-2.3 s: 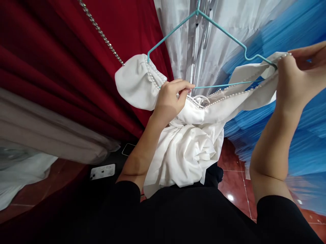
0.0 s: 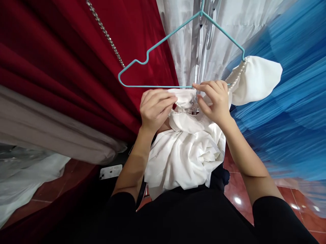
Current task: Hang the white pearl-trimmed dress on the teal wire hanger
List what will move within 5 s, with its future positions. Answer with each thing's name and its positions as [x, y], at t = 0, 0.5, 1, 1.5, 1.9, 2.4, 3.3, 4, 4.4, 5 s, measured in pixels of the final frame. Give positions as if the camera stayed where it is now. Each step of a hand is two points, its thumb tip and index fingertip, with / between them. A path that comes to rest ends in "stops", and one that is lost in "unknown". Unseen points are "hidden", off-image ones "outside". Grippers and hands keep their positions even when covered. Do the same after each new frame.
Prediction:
teal wire hanger: [198, 54] [197, 54] [193, 56] [200, 55] [202, 54] [204, 54] [204, 53] [198, 56] stops
left hand: [172, 98]/[177, 100] [180, 91]/[184, 92] [178, 93]/[183, 93] [182, 93]/[188, 93] [182, 94]/[186, 95] [145, 78]/[137, 90] [189, 90]/[202, 90] [187, 93]/[199, 93] [186, 93]/[197, 94] [186, 94]/[197, 95]
right hand: [199, 95]/[191, 87] [238, 68]/[245, 55] [264, 66]/[264, 60] [224, 98]/[220, 92] [217, 87]/[213, 83] [220, 93]/[217, 95] [223, 100]/[222, 97] [263, 63]/[272, 58] [252, 73]/[259, 71] [243, 78]/[253, 81]

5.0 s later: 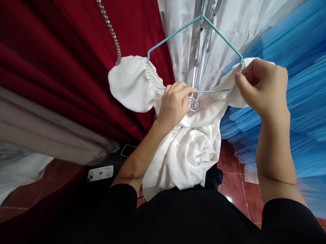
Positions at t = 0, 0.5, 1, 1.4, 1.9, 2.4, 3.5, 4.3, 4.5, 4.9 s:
teal wire hanger: [198, 58] [199, 57] [203, 57] [202, 57] [201, 55] [200, 58] [201, 57] [205, 57] stops
left hand: [185, 94]/[195, 95] [189, 93]/[197, 95] [138, 65]/[147, 57] [123, 74]/[126, 70] [180, 93]/[188, 88] [178, 93]/[185, 91] [177, 94]/[186, 92] [122, 83]/[117, 80] [115, 52]/[106, 49] [174, 65]/[169, 55]
right hand: [240, 82]/[249, 85] [193, 97]/[191, 86] [202, 90]/[195, 88] [201, 93]/[194, 88] [199, 94]/[192, 87] [241, 69]/[244, 60] [226, 97]/[219, 96] [213, 92]/[208, 90] [214, 92]/[210, 91] [211, 94]/[207, 92]

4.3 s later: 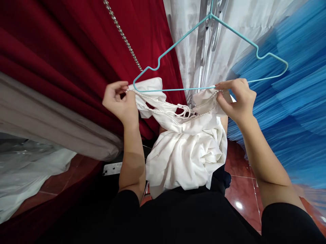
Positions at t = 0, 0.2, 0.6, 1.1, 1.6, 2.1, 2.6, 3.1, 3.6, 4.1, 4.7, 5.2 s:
white pearl-trimmed dress: [188, 136] [188, 134] [189, 136] [191, 134] [195, 133] [193, 133] [188, 133] [189, 133] [193, 137] stops
teal wire hanger: [210, 57] [209, 57] [210, 57] [204, 57] [203, 58] [204, 59] [201, 55] [204, 58] [202, 57] [202, 58] [202, 58] [210, 56]
left hand: [131, 86]/[127, 83] [125, 58]/[118, 56] [178, 67]/[174, 57] [190, 93]/[201, 92] [190, 95]/[202, 95] [191, 94]/[202, 95] [160, 72]/[154, 54] [125, 80]/[123, 72] [186, 94]/[192, 92] [186, 95]/[190, 95] [186, 94]/[191, 94] [179, 101]/[183, 95]
right hand: [219, 92]/[214, 90] [220, 92]/[215, 91] [216, 94]/[213, 92] [225, 102]/[228, 102] [286, 62]/[286, 60] [207, 94]/[204, 89] [202, 94]/[195, 92] [208, 97]/[200, 93] [206, 98]/[197, 93] [258, 68]/[253, 63] [237, 110]/[234, 108] [218, 89]/[214, 88]

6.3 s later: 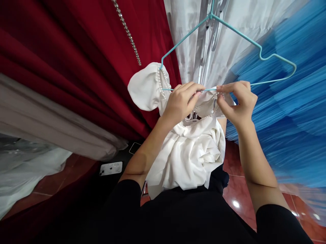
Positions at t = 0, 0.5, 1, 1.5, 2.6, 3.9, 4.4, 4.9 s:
teal wire hanger: [211, 57] [206, 58] [205, 56] [206, 55] [207, 56] [201, 56] [207, 54] [212, 55]
left hand: [199, 92]/[205, 93] [192, 93]/[202, 94] [190, 93]/[200, 93] [169, 79]/[167, 68] [185, 90]/[192, 87] [183, 92]/[190, 91] [177, 101]/[181, 97] [130, 68]/[122, 74]
right hand: [219, 93]/[215, 93] [304, 72]/[307, 74] [275, 51]/[271, 34] [204, 94]/[197, 89] [207, 98]/[199, 91] [236, 99]/[230, 96] [219, 91]/[213, 86] [225, 88]/[218, 87]

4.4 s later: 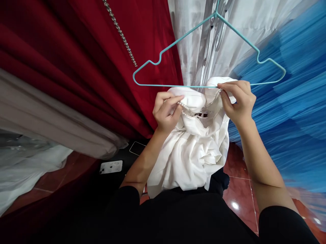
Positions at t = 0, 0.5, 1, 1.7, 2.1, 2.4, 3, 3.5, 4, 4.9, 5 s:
white pearl-trimmed dress: [194, 137] [187, 136] [189, 136] [194, 130] [193, 131] [192, 133] [193, 133] [190, 132] [193, 136] [195, 137] [195, 138]
teal wire hanger: [211, 54] [216, 55] [216, 55] [214, 56] [211, 57] [211, 56] [213, 55] [211, 56] [206, 54] [202, 54] [205, 56]
left hand: [179, 101]/[183, 97] [133, 67]/[125, 72] [199, 77]/[197, 77] [190, 92]/[204, 94] [190, 93]/[203, 94] [191, 92]/[202, 93] [168, 77]/[169, 65] [135, 74]/[133, 72] [185, 91]/[190, 86] [184, 92]/[196, 90] [186, 92]/[197, 91]
right hand: [222, 92]/[216, 87] [229, 89]/[222, 88] [230, 91]/[225, 90] [304, 78]/[308, 72] unknown

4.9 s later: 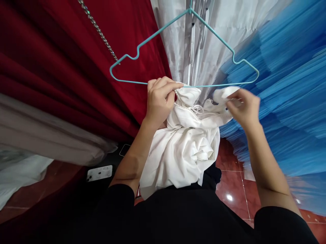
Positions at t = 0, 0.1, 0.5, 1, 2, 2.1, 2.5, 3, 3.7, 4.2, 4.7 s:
white pearl-trimmed dress: [185, 134] [186, 135] [185, 137] [178, 136] [177, 136] [178, 135] [183, 133] [186, 130] [182, 129] [180, 131] [183, 134]
teal wire hanger: [186, 52] [189, 54] [196, 55] [193, 54] [196, 56] [196, 55] [194, 53] [193, 53] stops
left hand: [172, 91]/[183, 88] [174, 90]/[185, 88] [178, 94]/[180, 92] [101, 89]/[86, 78] [143, 48]/[141, 24] [160, 50]/[161, 33] [184, 89]/[196, 90] [184, 92]/[198, 92] [159, 76]/[155, 57] [111, 71]/[113, 61] [172, 89]/[178, 87]
right hand: [232, 99]/[231, 99] [217, 107]/[213, 106] [197, 96]/[195, 95] [199, 99]/[197, 98] [200, 97]/[197, 95] [199, 97]/[197, 94] [220, 97]/[222, 96] [272, 52]/[285, 41] [193, 93]/[187, 86] [197, 95]/[188, 87] [196, 96]/[188, 85]

